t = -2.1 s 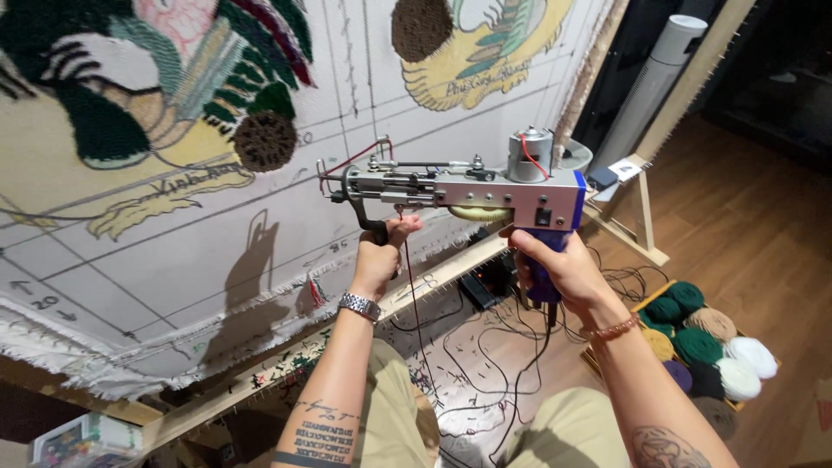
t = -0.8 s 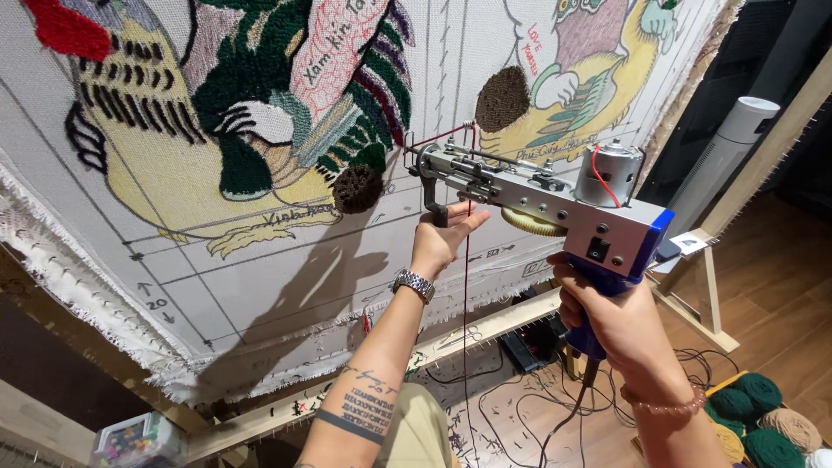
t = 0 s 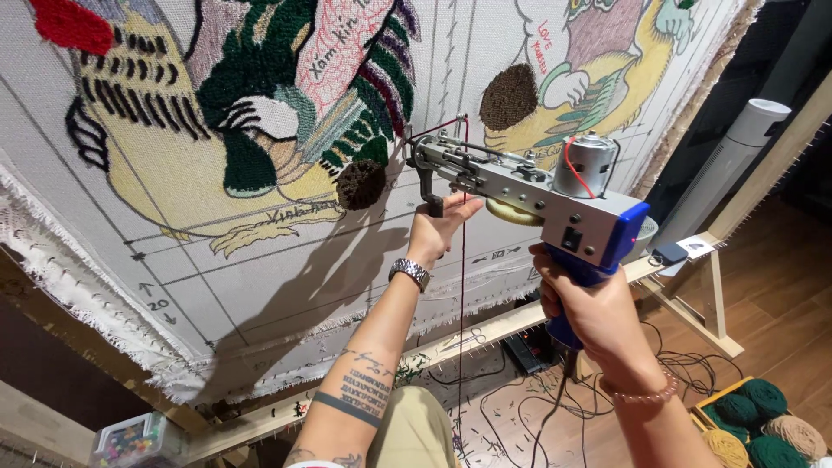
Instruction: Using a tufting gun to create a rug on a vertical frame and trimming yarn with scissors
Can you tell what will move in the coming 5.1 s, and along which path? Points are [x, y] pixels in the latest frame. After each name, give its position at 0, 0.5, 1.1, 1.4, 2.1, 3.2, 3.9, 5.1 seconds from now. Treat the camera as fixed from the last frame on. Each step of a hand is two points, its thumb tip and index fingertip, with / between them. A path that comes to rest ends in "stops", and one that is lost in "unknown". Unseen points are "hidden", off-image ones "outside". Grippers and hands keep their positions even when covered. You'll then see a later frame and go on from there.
silver and blue tufting gun: [539, 205] [502, 192] [501, 182] [507, 172] [505, 171] [582, 203] [553, 195] [520, 166]
left hand: [478, 206]/[466, 199] [458, 188]/[448, 187] [452, 181]/[444, 180] [450, 173]/[447, 172] [451, 172]/[449, 172] [496, 211]/[501, 212] [485, 213]/[483, 217] [468, 180]/[464, 177]
right hand: [533, 259]/[532, 259] [493, 247]/[499, 262] [493, 240]/[495, 247] [496, 227]/[494, 222] [495, 221]/[489, 222] [589, 271]/[575, 252] [559, 256]/[548, 242] [513, 220]/[511, 219]

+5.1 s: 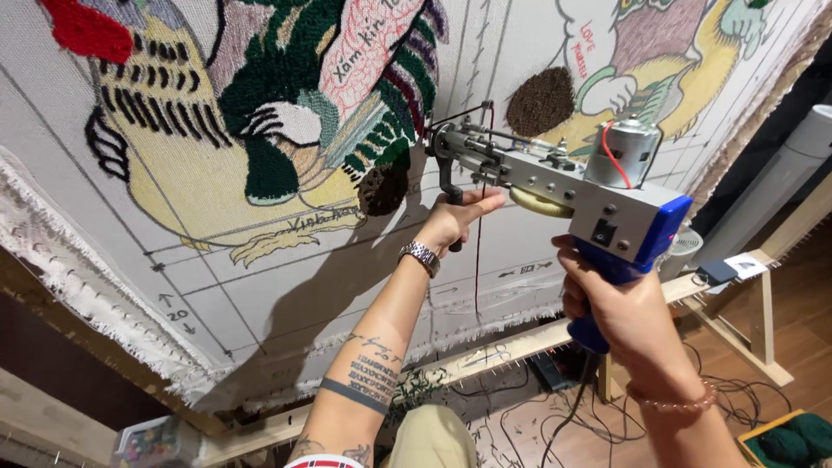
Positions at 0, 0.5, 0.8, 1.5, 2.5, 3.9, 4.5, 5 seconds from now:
silver and blue tufting gun: [566, 192] [638, 229] [641, 234] [608, 222] [546, 201] [681, 261] [646, 301] [597, 316]
left hand: [502, 203]/[497, 198] [543, 230]/[546, 238] [548, 241]/[553, 233] [532, 233]/[530, 231] [492, 197]/[489, 200] [485, 194]/[469, 181] [453, 168]/[448, 164] [474, 305]/[476, 293]
right hand: [559, 259]/[556, 258] [664, 310]/[646, 291] [674, 319]/[651, 299] [634, 303]/[617, 283] [553, 248]/[571, 280] [709, 339]/[702, 339] [673, 378]/[671, 377] [649, 380]/[617, 379]

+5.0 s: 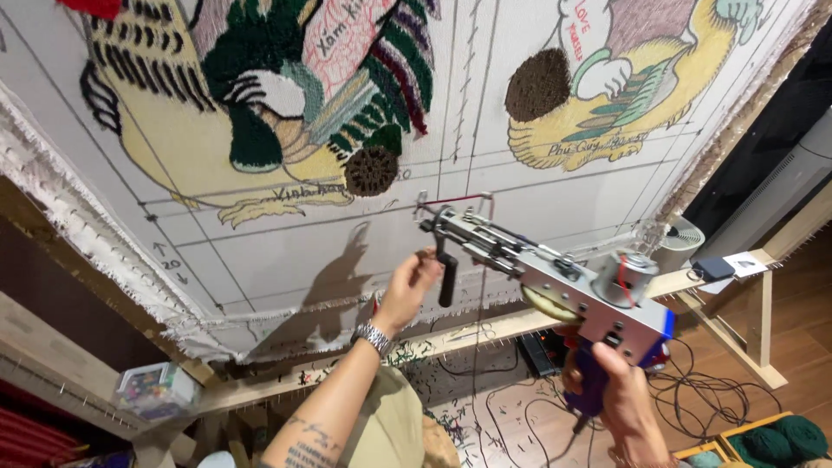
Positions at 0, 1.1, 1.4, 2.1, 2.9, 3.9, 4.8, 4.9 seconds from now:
silver and blue tufting gun: [572, 292] [477, 437] [458, 441] [434, 435] [438, 416] stops
small steel scissors: [465, 331] [465, 331] [465, 331] [465, 331] [465, 331] [459, 329] [456, 288] [452, 278]
left hand: [437, 266]/[445, 258] [391, 442]/[382, 440] [367, 441]/[364, 432] [337, 435]/[340, 445] [305, 382]/[312, 375] [389, 296]/[392, 293] [443, 257]/[447, 252] [434, 244]/[438, 240]
right hand: [596, 346]/[570, 346] outside/[525, 467] outside/[506, 462] outside/[484, 451] [467, 338]/[469, 337] [471, 329]/[469, 328] [452, 288]/[445, 273] [465, 275]/[447, 260]

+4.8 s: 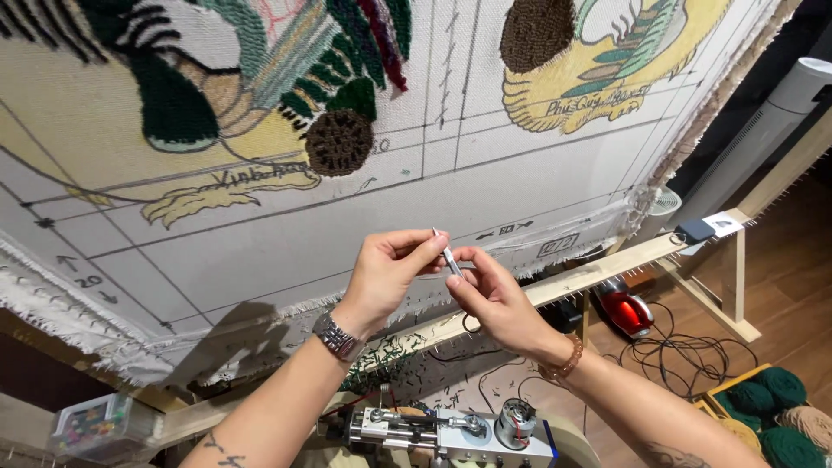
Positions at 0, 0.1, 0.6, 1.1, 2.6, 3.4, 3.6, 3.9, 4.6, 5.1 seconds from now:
small steel scissors: [458, 277] [453, 265] [498, 124] [464, 101] [451, 86] [451, 84] [448, 84] [451, 86] [441, 84] [442, 87]
left hand: [441, 240]/[445, 233] [429, 223]/[433, 218] [416, 130]/[405, 130] [391, 84]/[392, 47] [381, 75]/[387, 45] stops
right hand: [455, 277]/[444, 259] [472, 261]/[446, 244] [449, 126]/[435, 122] [420, 83]/[417, 76] [406, 68]/[400, 66] [403, 66]/[396, 66] [399, 68]/[392, 67] [402, 68]/[395, 68] [393, 67]/[387, 67] [395, 70]/[390, 70]

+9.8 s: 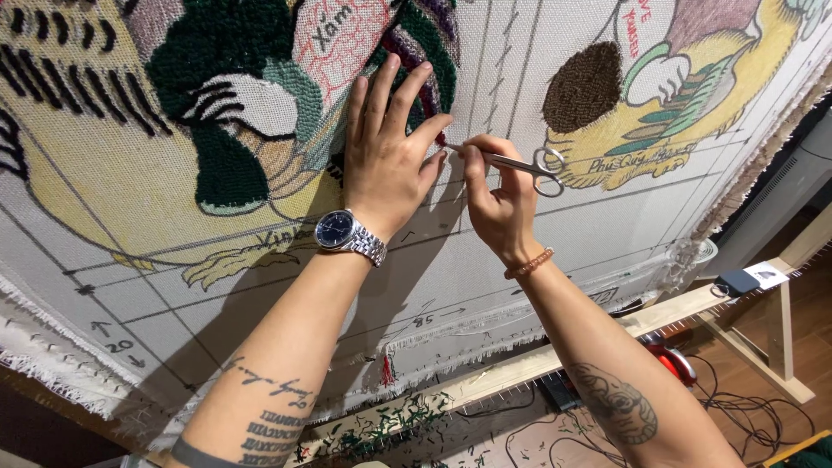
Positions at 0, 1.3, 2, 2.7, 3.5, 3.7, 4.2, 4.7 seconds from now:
small steel scissors: [512, 162] [518, 166] [514, 164] [526, 159] [564, 154] [567, 149] [567, 148] [543, 156]
left hand: [443, 151]/[451, 118] [443, 151]/[451, 118] [445, 144]/[454, 120] [447, 133]/[448, 132] [447, 155]/[446, 124] [444, 174]/[450, 142] [456, 183]/[464, 143] [453, 188]/[461, 145]
right hand: [472, 152]/[465, 147] [477, 151]/[468, 148] [473, 151]/[466, 146] [489, 147]/[476, 151] [526, 144]/[504, 151] [533, 143]/[504, 161] [534, 141]/[505, 165] [507, 142]/[490, 142]

